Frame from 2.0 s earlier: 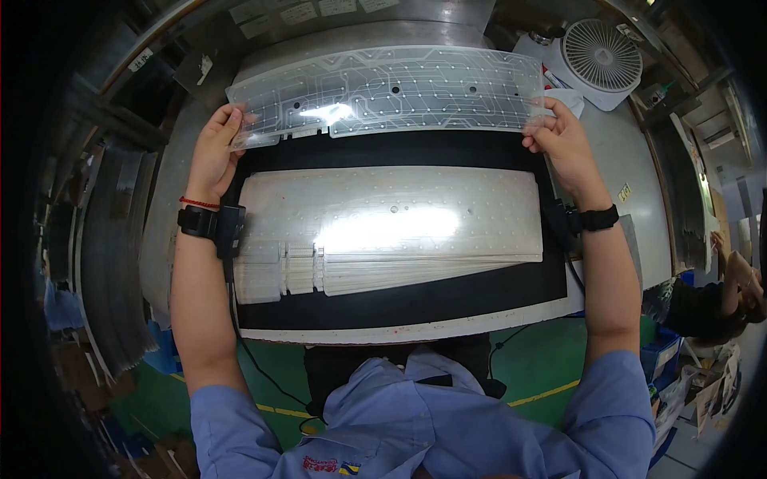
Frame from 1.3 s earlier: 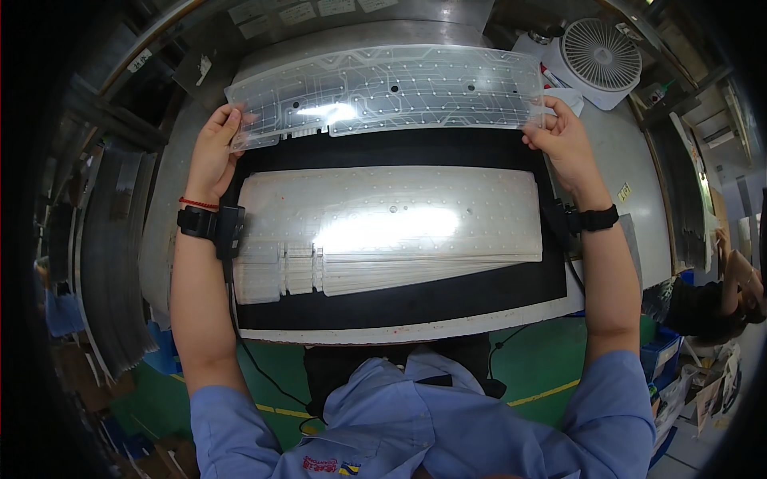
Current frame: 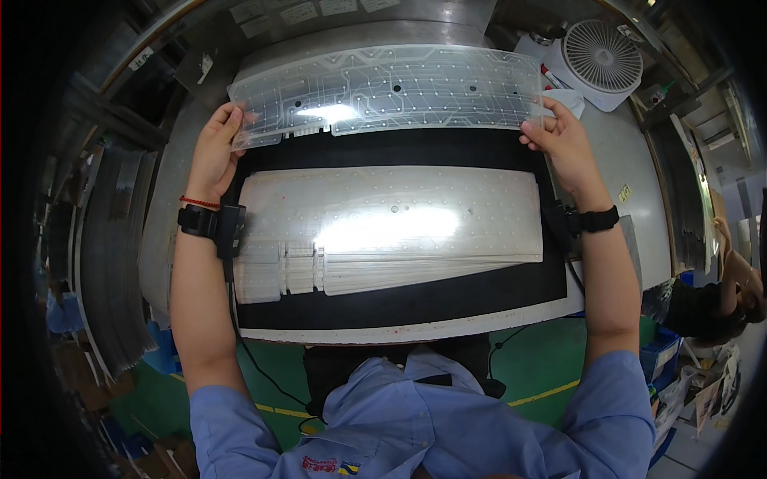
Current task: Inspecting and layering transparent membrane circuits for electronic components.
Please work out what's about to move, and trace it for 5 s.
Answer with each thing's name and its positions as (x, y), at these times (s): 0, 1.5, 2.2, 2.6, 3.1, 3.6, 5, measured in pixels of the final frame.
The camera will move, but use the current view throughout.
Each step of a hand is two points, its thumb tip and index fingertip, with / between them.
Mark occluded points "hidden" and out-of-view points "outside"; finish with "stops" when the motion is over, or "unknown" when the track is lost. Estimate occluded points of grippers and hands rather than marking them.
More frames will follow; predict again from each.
transparent membrane circuit sheet: hidden (392, 166) (396, 170) (396, 170) (396, 169) (395, 170) (395, 182)
left hand: (237, 109)/(249, 105) (276, 132)/(278, 113) (296, 167)/(297, 146) (297, 167)/(300, 142) (296, 168)/(299, 142) (297, 167)/(300, 141) (304, 188)/(304, 169)
right hand: (529, 124)/(527, 102) (516, 138)/(512, 130) stops

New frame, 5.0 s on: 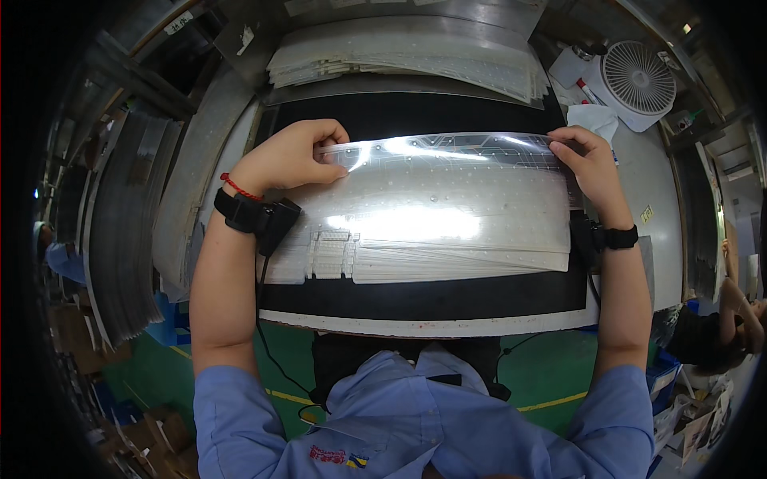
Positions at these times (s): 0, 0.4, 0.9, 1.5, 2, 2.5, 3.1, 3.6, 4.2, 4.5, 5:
left hand: (339, 173)/(340, 154) (338, 173)/(346, 143) (346, 168)/(348, 144) (344, 155)/(340, 147) (325, 108)/(326, 122) (328, 115)/(330, 111) (338, 136)/(338, 122) (340, 161)/(345, 138) (335, 132)/(337, 128) (325, 122)/(333, 124) (343, 144)/(343, 123)

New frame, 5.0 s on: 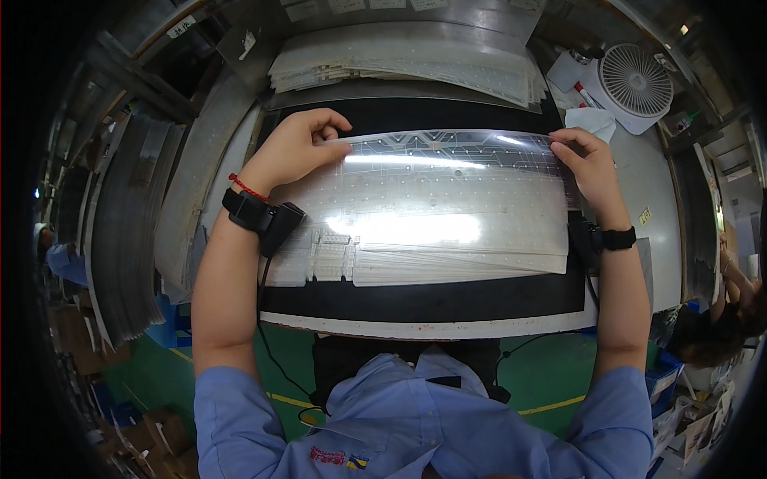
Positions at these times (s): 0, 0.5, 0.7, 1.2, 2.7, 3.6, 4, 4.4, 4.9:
transparent membrane circuit sheet: hidden hidden hidden hidden (421, 203) (438, 185) stops
left hand: (343, 148)/(343, 128) (332, 131)/(338, 118) (328, 131)/(341, 121) (299, 97)/(310, 93) (275, 85)/(284, 81) (337, 142)/(346, 125) (343, 152)/(351, 135) (340, 152)/(349, 134) (343, 147)/(349, 135)
right hand: (555, 146)/(551, 137) (555, 146)/(550, 137) (555, 146)/(550, 136) (558, 144)/(553, 136) (544, 170)/(539, 155) (556, 149)/(550, 133) (544, 162)/(539, 148) stops

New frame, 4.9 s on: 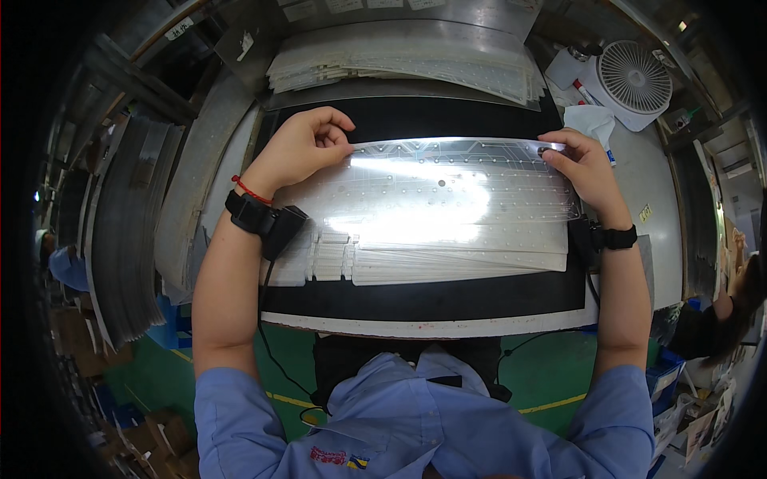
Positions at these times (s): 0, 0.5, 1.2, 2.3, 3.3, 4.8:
transparent membrane circuit sheet: (434, 182) (429, 176) (429, 171) (432, 116) hidden hidden
transparent membrane circuit sheet: hidden hidden hidden hidden (423, 195) (434, 150)
left hand: (342, 145)/(348, 133) (301, 101)/(309, 97) (326, 115)/(326, 106) (285, 92)/(299, 93) (289, 95)/(303, 95) (300, 99)/(302, 88)
right hand: (545, 155)/(540, 141) (551, 149)/(546, 139) (553, 145)/(549, 134) (569, 126)/(565, 112) (546, 158)/(541, 158) (558, 140)/(554, 133)

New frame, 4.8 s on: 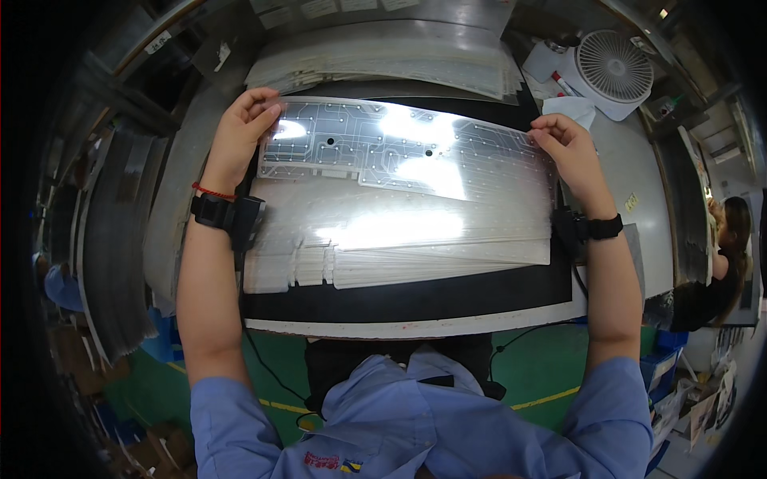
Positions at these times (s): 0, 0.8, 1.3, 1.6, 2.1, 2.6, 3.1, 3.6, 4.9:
left hand: (276, 106)/(278, 96) (287, 120)/(298, 122) (287, 120)/(299, 122) (287, 120)/(299, 122) (288, 120)/(300, 121) (287, 120)/(299, 122) (285, 118)/(297, 117) (277, 109)/(285, 107) (279, 112)/(288, 109)
right hand: (536, 133)/(532, 126) (550, 123)/(543, 127) (553, 118)/(543, 121) (559, 112)/(549, 125) (562, 114)/(553, 120) (572, 108)/(560, 117) (559, 116)/(551, 121) (528, 155)/(522, 135) (530, 160)/(520, 138)

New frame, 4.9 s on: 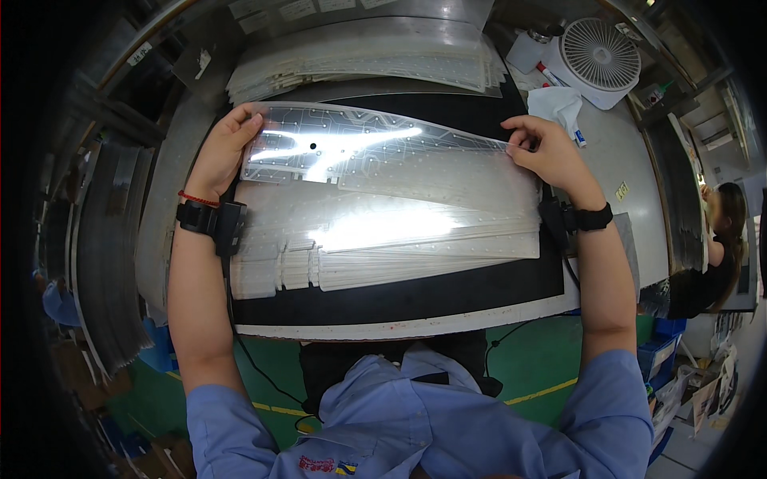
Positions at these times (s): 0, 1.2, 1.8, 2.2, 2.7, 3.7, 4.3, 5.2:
transparent membrane circuit sheet: (389, 157) (376, 184) (375, 184) (380, 174) (381, 167) (388, 132) hidden hidden
transparent membrane circuit sheet: hidden hidden hidden hidden hidden hidden (383, 197) (394, 158)
left hand: (261, 116)/(271, 112) (252, 126)/(262, 123) (252, 126)/(262, 123) (251, 125)/(260, 120) (248, 119)/(256, 115) (251, 113)/(266, 114) (234, 103)/(246, 97) (278, 145)/(280, 130)
right hand: (516, 153)/(506, 131) (504, 181)/(503, 171) (503, 180)/(501, 168) (506, 158)/(503, 152) (503, 152)/(499, 146) (521, 124)/(511, 124) (507, 156)/(503, 141) unknown

